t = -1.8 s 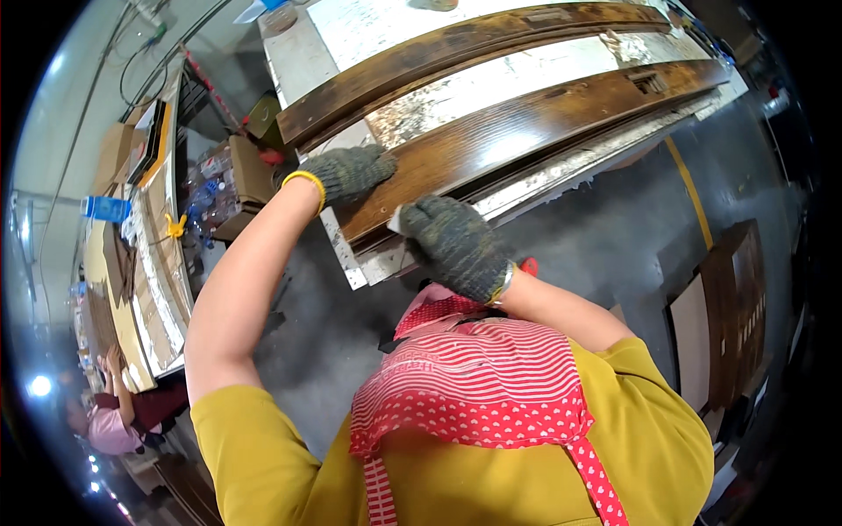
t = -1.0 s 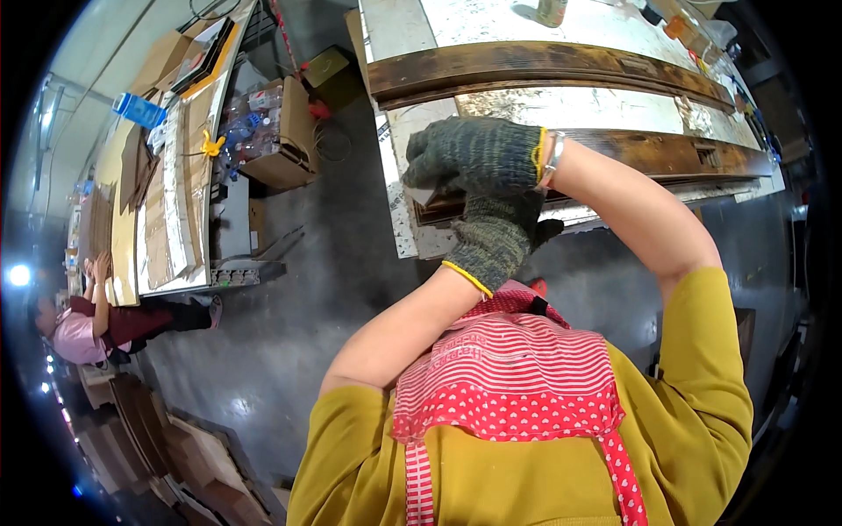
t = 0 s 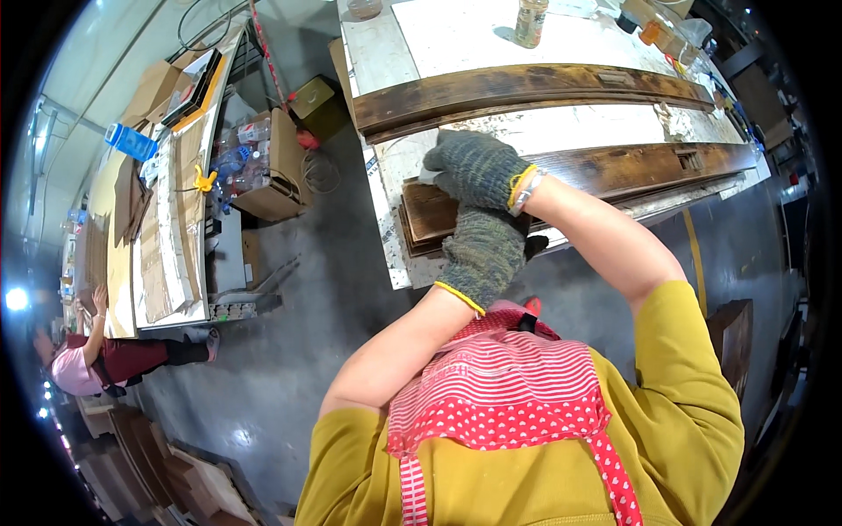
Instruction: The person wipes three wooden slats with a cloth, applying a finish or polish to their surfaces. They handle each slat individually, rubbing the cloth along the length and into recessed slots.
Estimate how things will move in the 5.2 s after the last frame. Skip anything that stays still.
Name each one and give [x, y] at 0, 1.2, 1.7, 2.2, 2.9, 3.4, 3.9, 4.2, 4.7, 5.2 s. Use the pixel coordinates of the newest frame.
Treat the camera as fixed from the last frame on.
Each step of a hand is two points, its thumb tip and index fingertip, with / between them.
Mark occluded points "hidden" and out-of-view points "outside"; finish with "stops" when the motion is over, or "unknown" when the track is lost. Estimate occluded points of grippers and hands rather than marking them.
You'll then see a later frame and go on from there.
stained wooden slat with recessed slot: [658, 164] [684, 158] [656, 166] [694, 167] [684, 165] [684, 160] [687, 163] [674, 164] [635, 170] [647, 169]
stained white cloth: [674, 122] [674, 122] [674, 122] [674, 122] [674, 122] [674, 125] [703, 121] [720, 149] [656, 175] [627, 174]
small white and tan sanding pad: [429, 174] hidden hidden hidden hidden hidden [736, 137] [732, 137] [730, 137] [710, 126]
left hand: [541, 235]/[527, 195] [619, 173]/[604, 164] [614, 175]/[599, 171] [700, 169]/[692, 165] [691, 167]/[680, 163] [680, 118]/[671, 114] [712, 120]/[707, 108] [742, 176]/[738, 161] [666, 195]/[669, 172] [654, 197]/[657, 174]
right hand: [437, 176]/[436, 166] [646, 145]/[645, 141] [706, 148]/[704, 145] [708, 148]/[705, 145] [746, 150]/[745, 146] [747, 133]/[744, 129] [740, 142]/[736, 132] [739, 142]/[734, 134] [737, 139]/[732, 132] [715, 137]/[713, 126]

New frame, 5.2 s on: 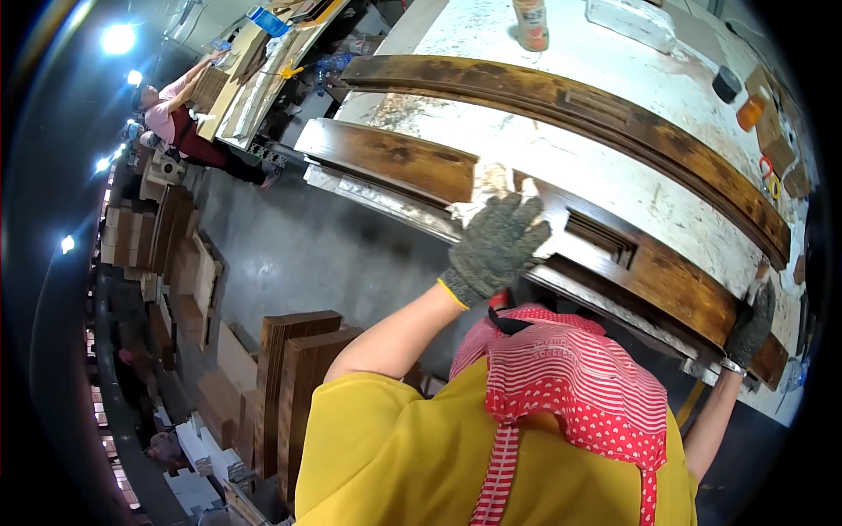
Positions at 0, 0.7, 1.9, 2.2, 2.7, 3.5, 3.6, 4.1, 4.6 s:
stained wooden slat with recessed slot: [592, 237] [582, 241] [571, 234] [597, 257] [586, 240] [584, 247] [573, 236] [578, 227] [671, 266]
stained white cloth: [500, 200] [312, 151] [310, 133] [288, 145] [343, 132] [405, 147] [435, 163] [695, 306] [702, 333]
small white and tan sanding pad: [759, 280] [771, 294] hidden hidden hidden [754, 282] [753, 278] [756, 279] [791, 356]
left hand: [524, 249]/[537, 223] [332, 167]/[332, 152] [350, 137]/[350, 125] [278, 113]/[271, 113] [341, 121]/[340, 113] [405, 140]/[400, 122] [438, 156]/[433, 137] [691, 325]/[709, 303] [694, 351]/[716, 347]
right hand: [756, 299]/[764, 283] [763, 321]/[776, 303] [772, 308]/[774, 300] [771, 308]/[773, 300] [766, 313]/[773, 301] [748, 302]/[761, 282] [748, 294]/[760, 276] [762, 289]/[763, 274] [795, 365]/[793, 358]

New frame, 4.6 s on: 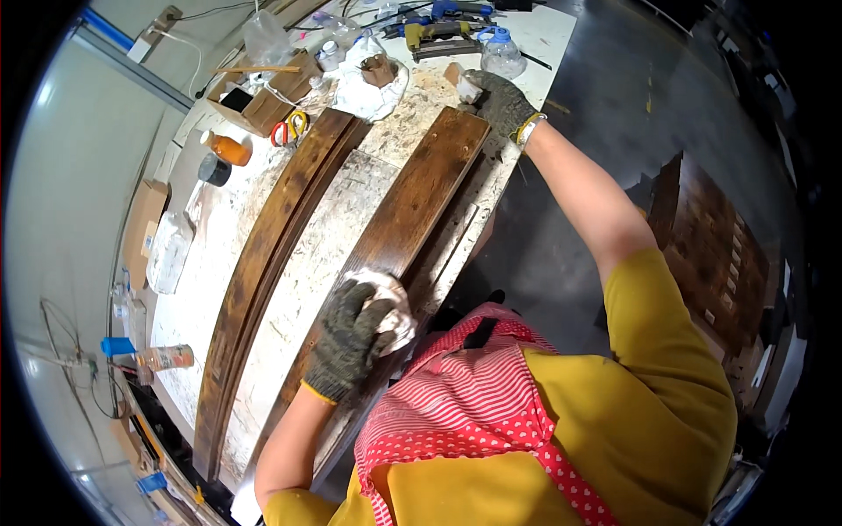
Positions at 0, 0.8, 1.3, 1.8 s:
stained wooden slat with recessed slot: [303, 371] [360, 288] stops
stained white cloth: [384, 306] [491, 146] [401, 70] [259, 417]
small white and tan sanding pad: [462, 83] [520, 89] [562, 128] [540, 94]
left hand: [390, 333]/[388, 302] [496, 150]/[499, 124] [391, 52]/[398, 54] [242, 389]/[238, 385]
right hand: [471, 72]/[466, 73] [530, 86]/[521, 85] [569, 127]/[557, 124] [552, 93]/[538, 93]

